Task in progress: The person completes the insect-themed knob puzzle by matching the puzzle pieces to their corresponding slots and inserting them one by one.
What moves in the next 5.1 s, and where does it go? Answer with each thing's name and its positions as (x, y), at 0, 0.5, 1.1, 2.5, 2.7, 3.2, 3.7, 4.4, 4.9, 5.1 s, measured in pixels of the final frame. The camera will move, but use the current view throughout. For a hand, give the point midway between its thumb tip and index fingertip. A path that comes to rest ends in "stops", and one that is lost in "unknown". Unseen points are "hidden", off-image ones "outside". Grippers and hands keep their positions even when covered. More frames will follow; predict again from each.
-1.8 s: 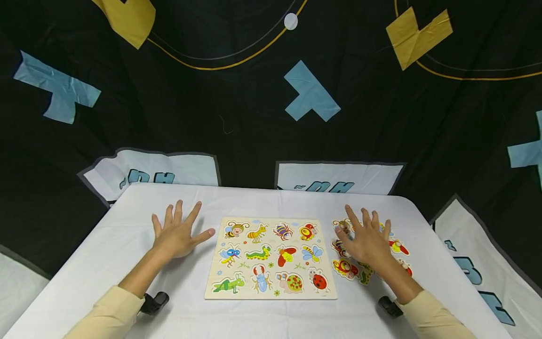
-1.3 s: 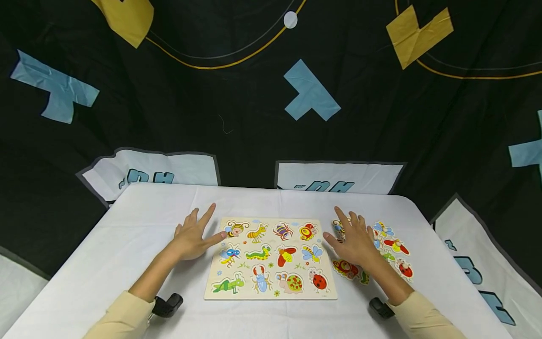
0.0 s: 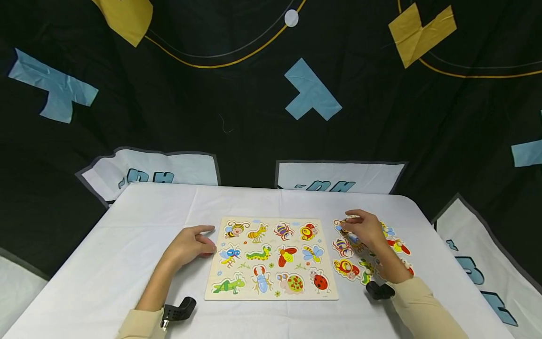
bee puzzle piece: (344, 227) (344, 227) (344, 226) (344, 226) (344, 225) (343, 226) (341, 225) (330, 221) (317, 220) (312, 219)
right hand: (337, 218) (335, 220) (335, 225) (335, 225) (335, 224) (335, 224) (333, 223) (323, 218) (311, 218) (306, 217)

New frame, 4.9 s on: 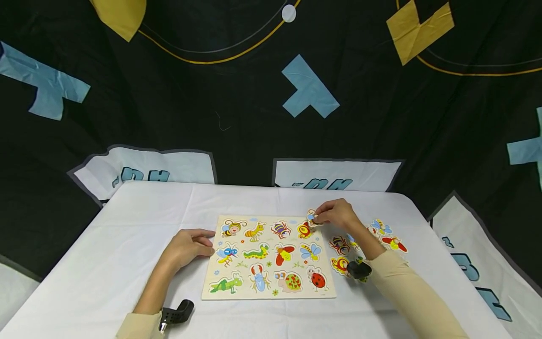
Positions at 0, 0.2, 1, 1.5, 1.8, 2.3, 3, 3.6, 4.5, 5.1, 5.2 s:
bee puzzle piece: (315, 218) (310, 217) (282, 219) (263, 221) (255, 222) (242, 225) (232, 227) stops
right hand: (308, 216) (303, 216) (275, 218) (257, 220) (249, 221) (236, 223) (225, 226) (223, 228) (224, 227) (236, 225) (240, 223)

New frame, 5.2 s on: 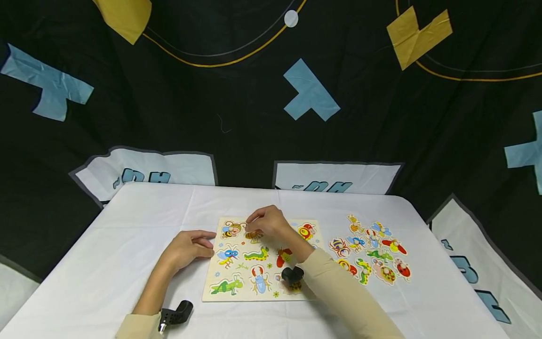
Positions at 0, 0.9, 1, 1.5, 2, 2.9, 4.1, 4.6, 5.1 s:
right hand: (241, 225) (284, 215) (288, 215) (315, 211) (331, 208) (343, 212) (345, 222) stops

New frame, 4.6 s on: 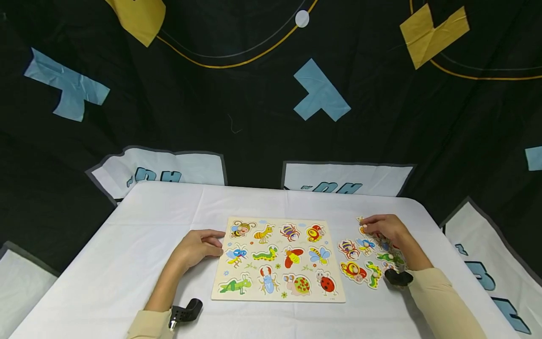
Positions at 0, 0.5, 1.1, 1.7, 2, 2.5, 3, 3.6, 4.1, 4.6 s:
yellow ant puzzle piece: (366, 227) (366, 227) (365, 226) (355, 222) (349, 222) (338, 223) (326, 222) (312, 221) (299, 223) (288, 226)
right hand: (354, 225) (355, 225) (354, 224) (344, 219) (339, 219) (327, 219) (317, 219) (304, 218) (291, 219) (280, 223)

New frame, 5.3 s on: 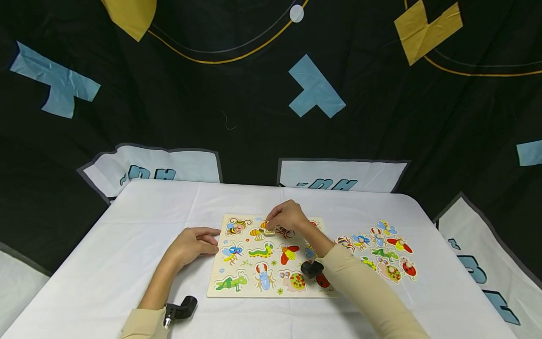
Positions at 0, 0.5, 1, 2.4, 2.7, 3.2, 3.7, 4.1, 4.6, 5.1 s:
yellow ant puzzle piece: (268, 226) (263, 229) stops
right hand: (261, 223) (255, 227) (252, 229) (250, 230) (255, 229) (280, 223) (304, 222) (318, 225) (330, 233) (334, 238)

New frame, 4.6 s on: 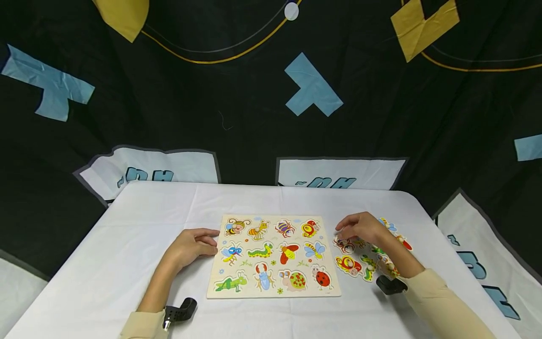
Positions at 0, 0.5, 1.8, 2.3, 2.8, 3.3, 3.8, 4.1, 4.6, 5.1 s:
striped spider puzzle piece: (344, 244) (344, 244) (344, 244) (344, 245) (344, 244) (340, 241) (334, 236) (328, 233) (316, 231) (304, 230)
right hand: (329, 232) (333, 237) (335, 243) (335, 243) (335, 243) (332, 239) (326, 233) (321, 232) (309, 229) (296, 227)

